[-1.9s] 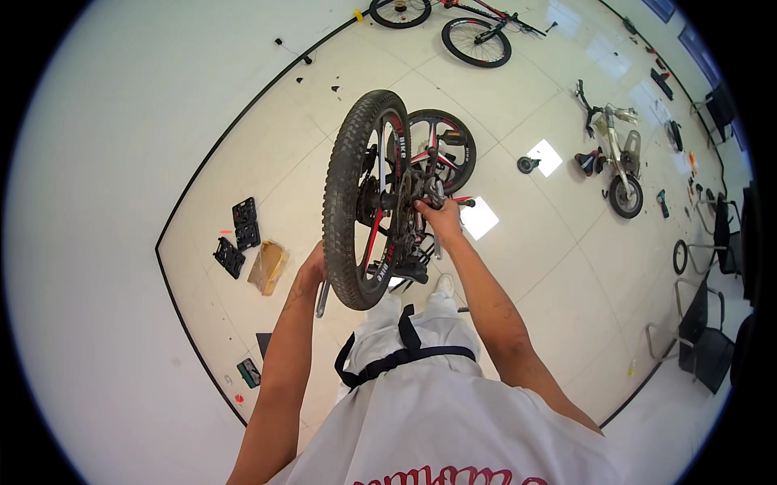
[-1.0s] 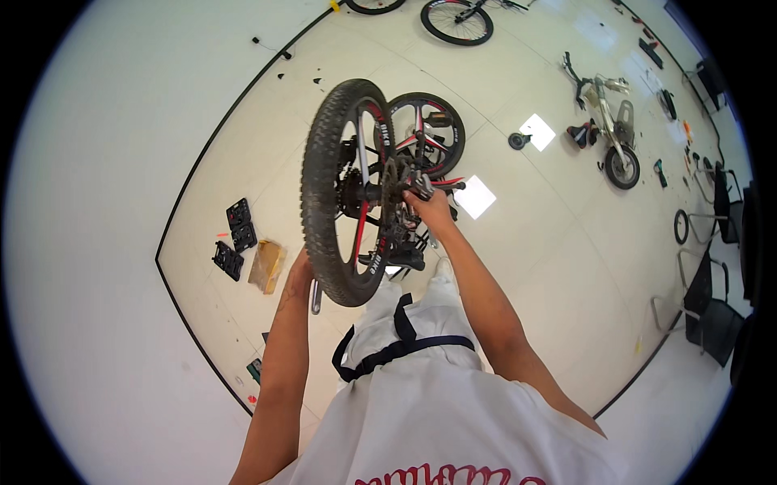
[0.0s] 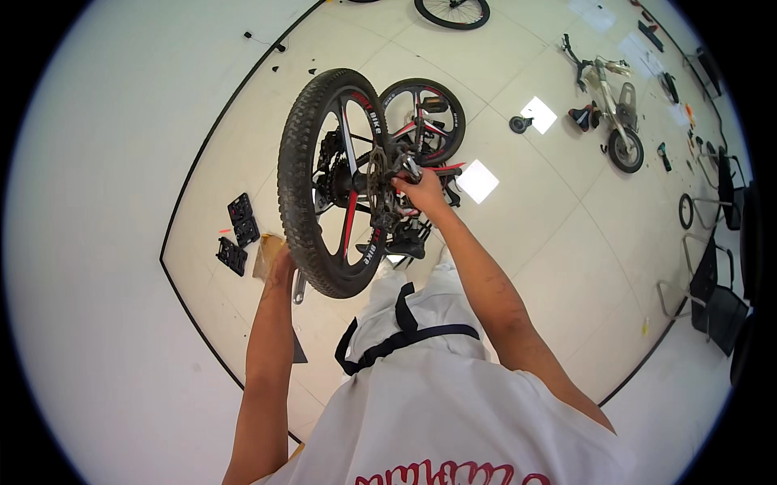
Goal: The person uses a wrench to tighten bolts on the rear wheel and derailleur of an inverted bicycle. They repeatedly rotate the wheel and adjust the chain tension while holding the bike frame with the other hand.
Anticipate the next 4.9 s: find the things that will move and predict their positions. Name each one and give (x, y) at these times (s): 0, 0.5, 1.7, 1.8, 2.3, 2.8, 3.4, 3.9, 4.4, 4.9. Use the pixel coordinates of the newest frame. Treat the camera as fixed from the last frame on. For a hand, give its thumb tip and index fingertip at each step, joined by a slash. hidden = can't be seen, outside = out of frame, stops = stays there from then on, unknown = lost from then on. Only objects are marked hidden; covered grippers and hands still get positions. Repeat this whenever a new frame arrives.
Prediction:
large silver adjustable wrench: (301, 278) (282, 261) (295, 214) (291, 218) (296, 221) (309, 242) (318, 248) (338, 241) (315, 223) (312, 221)
smaller silver adjustable wrench: (415, 179) (415, 180) (425, 196) (422, 192) (417, 195) (430, 197) hidden hidden (445, 207) (439, 207)
left hand: (301, 224)/(310, 236) (303, 224)/(311, 231) (310, 197)/(305, 207) (308, 198)/(303, 211) (311, 199)/(307, 213) (316, 200)/(315, 221) (320, 206)/(325, 235) (332, 210)/(338, 199) (318, 197)/(331, 192) (318, 197)/(329, 194)
right hand: (393, 183)/(401, 182) (394, 186)/(401, 188) (405, 176)/(408, 182) (401, 177)/(406, 183) (400, 175)/(402, 179) (413, 170)/(414, 175) (412, 168)/(412, 166) (430, 173)/(430, 167) (425, 161)/(421, 159) (417, 158)/(416, 158)

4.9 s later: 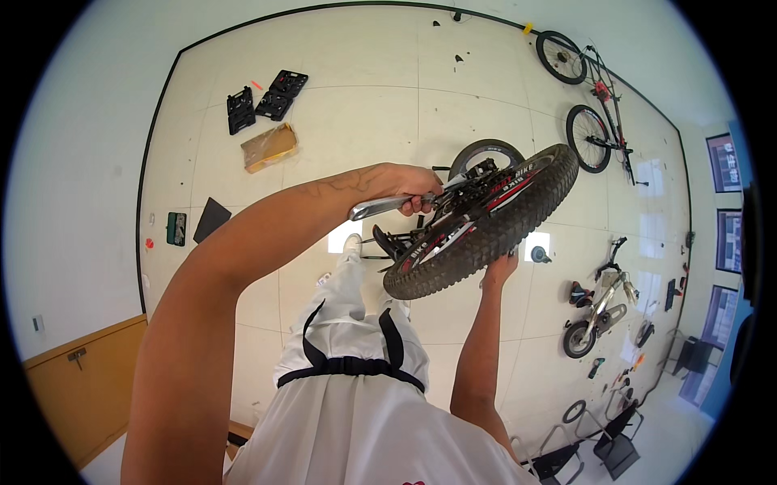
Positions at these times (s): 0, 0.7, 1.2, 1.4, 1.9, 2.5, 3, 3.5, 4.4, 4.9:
large silver adjustable wrench: (408, 199) (414, 203) (413, 200) (410, 199) (416, 209) (409, 199) (410, 214) (400, 222) (405, 224) (410, 223)
smaller silver adjustable wrench: (483, 281) (499, 262) (508, 249) (509, 250) (510, 256) (506, 247) (502, 257) (498, 266) (483, 284) (493, 268)
left hand: (440, 193)/(441, 196) (442, 194)/(441, 200) (440, 193)/(440, 201) (438, 191)/(439, 201) (445, 206)/(444, 205) (430, 206)/(442, 204) (436, 216)/(449, 208) (417, 226)/(436, 196) stops

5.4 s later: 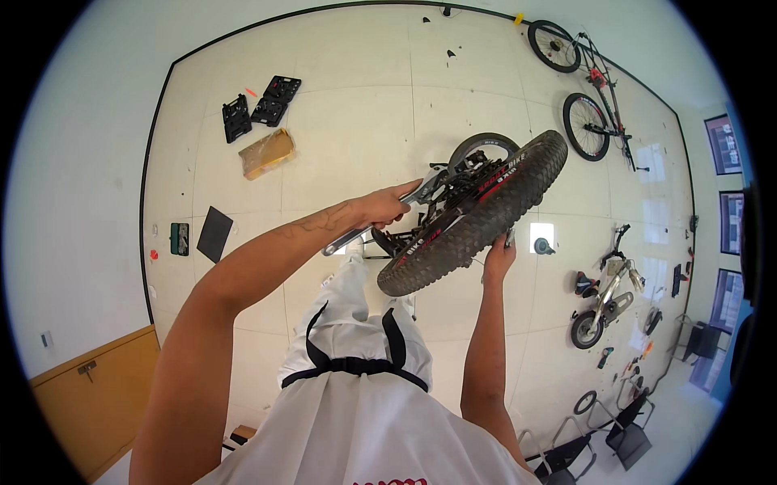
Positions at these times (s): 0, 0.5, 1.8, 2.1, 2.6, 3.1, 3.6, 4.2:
large silver adjustable wrench: (390, 210) (396, 200) (409, 199) (401, 189) (397, 197) (410, 183) (412, 197) (409, 194)
left hand: (404, 211)/(422, 183) (419, 204)/(441, 185) (429, 199)/(434, 202) (423, 196)/(431, 194) (421, 199)/(432, 197) (433, 195)/(429, 192) (431, 203)/(438, 202) (432, 200)/(436, 199)

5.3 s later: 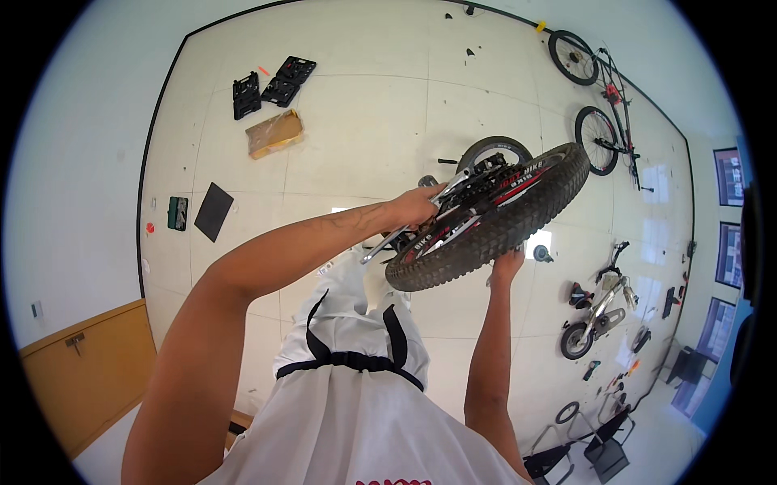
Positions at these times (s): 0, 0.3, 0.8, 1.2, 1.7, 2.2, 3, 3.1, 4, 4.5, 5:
large silver adjustable wrench: (419, 212) (391, 196) (399, 179) (415, 175) (421, 169) stops
left hand: (433, 215)/(447, 186) (409, 197)/(427, 173) (428, 185)/(424, 186) (441, 190)/(431, 188) (448, 193)/(434, 185) (452, 192)/(431, 184) (456, 197)/(433, 184) (455, 197)/(432, 184) (452, 194)/(433, 183) stops
right hand: (512, 237)/(509, 229) (510, 246)/(508, 237) (523, 266)/(514, 263) (519, 268)/(508, 268) (517, 269)/(510, 264) (517, 271)/(511, 265) (522, 267)/(513, 263) stops

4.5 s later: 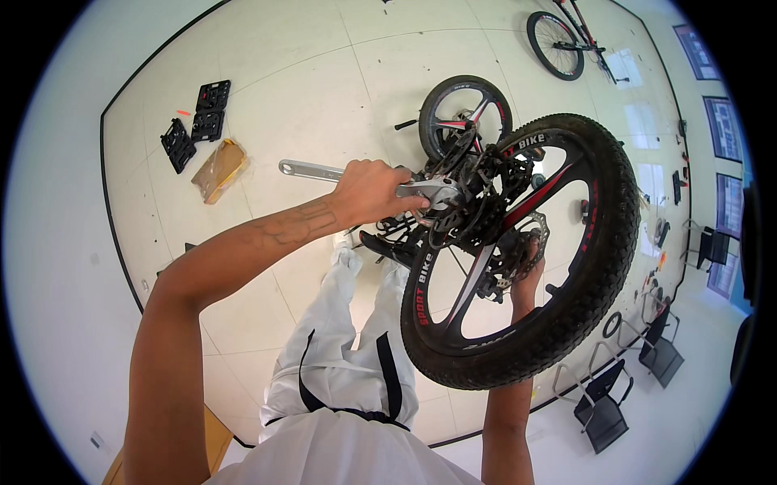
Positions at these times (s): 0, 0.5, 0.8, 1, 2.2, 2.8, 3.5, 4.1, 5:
large silver adjustable wrench: (370, 182) (369, 175) (368, 177) (369, 177) (366, 180) (359, 179) (342, 167) (332, 162) (310, 179)
smaller silver adjustable wrench: hidden hidden hidden hidden hidden hidden (513, 262) (514, 256) (524, 239)
left hand: (423, 203)/(394, 194) (418, 202)/(395, 188) (419, 203)/(397, 188) (420, 202)/(400, 189) (415, 202)/(389, 191) (402, 196)/(380, 189) (381, 179)/(362, 172) (374, 171)/(357, 162) (372, 184)/(368, 166)
right hand: (532, 241)/(519, 239) (532, 240)/(519, 237) (531, 241)/(518, 238) (532, 241)/(518, 238) (530, 238)/(515, 235) (526, 244)/(517, 241) (509, 260)/(511, 261) (506, 255)/(501, 239) (511, 245)/(507, 247)

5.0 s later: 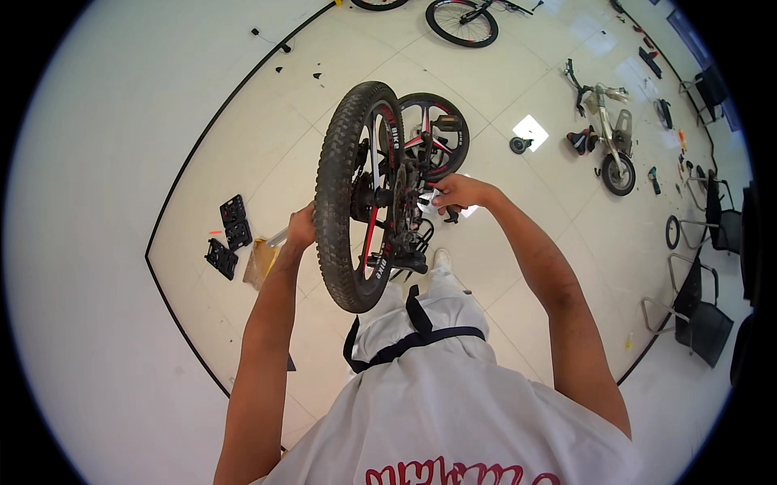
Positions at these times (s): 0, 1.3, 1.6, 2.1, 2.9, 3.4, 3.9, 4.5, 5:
smaller silver adjustable wrench: (446, 193) (463, 192) (459, 188) (458, 191) (456, 193) (460, 201) (451, 203) (449, 208) (446, 202)
left hand: (328, 216)/(323, 207) (317, 224)/(314, 222) (317, 223)/(315, 221) (318, 224)/(316, 220) (323, 225)/(319, 219) (321, 224)/(317, 219) (322, 224)/(318, 219) (330, 223)/(324, 212) (329, 220)/(323, 210)
right hand: (436, 203)/(438, 207) (437, 201)/(449, 206) (429, 198)/(448, 205) (425, 195)/(440, 200) (430, 201)/(440, 205) (433, 207)/(439, 201) (438, 209)/(434, 208) (438, 219)/(440, 210) (437, 217)/(437, 207)

